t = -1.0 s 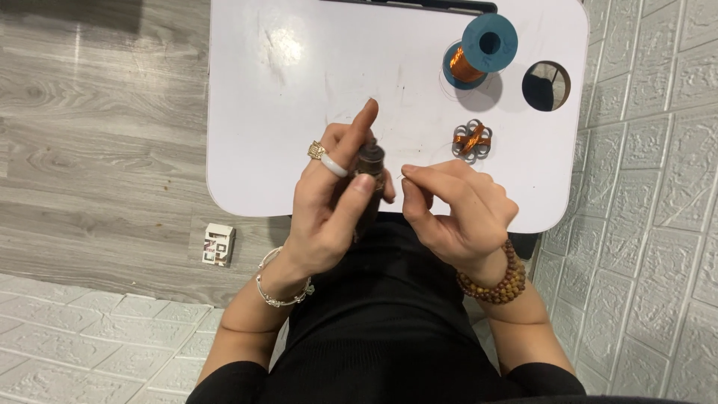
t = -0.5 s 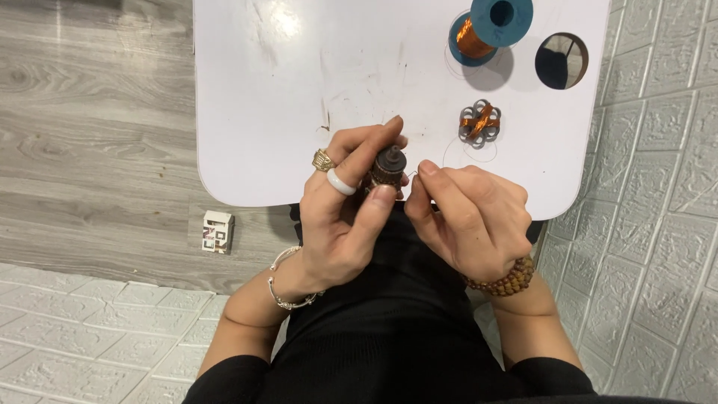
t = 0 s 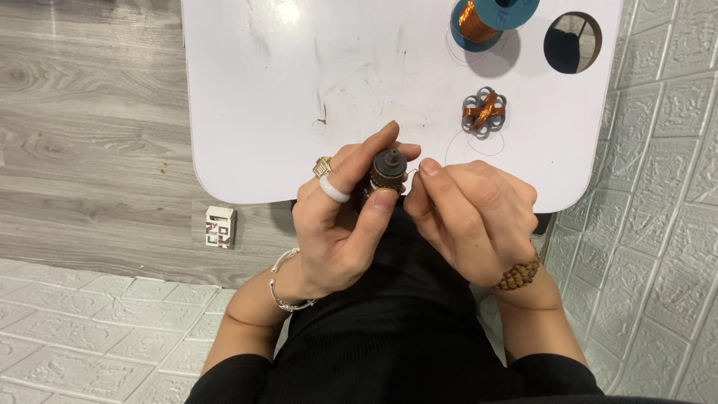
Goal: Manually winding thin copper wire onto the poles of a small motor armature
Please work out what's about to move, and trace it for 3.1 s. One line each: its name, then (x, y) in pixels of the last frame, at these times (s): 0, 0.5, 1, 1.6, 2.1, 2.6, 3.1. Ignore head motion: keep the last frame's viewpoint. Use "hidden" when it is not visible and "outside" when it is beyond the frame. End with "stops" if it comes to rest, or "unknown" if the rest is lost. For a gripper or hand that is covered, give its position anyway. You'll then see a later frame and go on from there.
dark cylindrical motor armature: (386, 175) (388, 175) (388, 175) (395, 175) (396, 176) (396, 171) (401, 171)

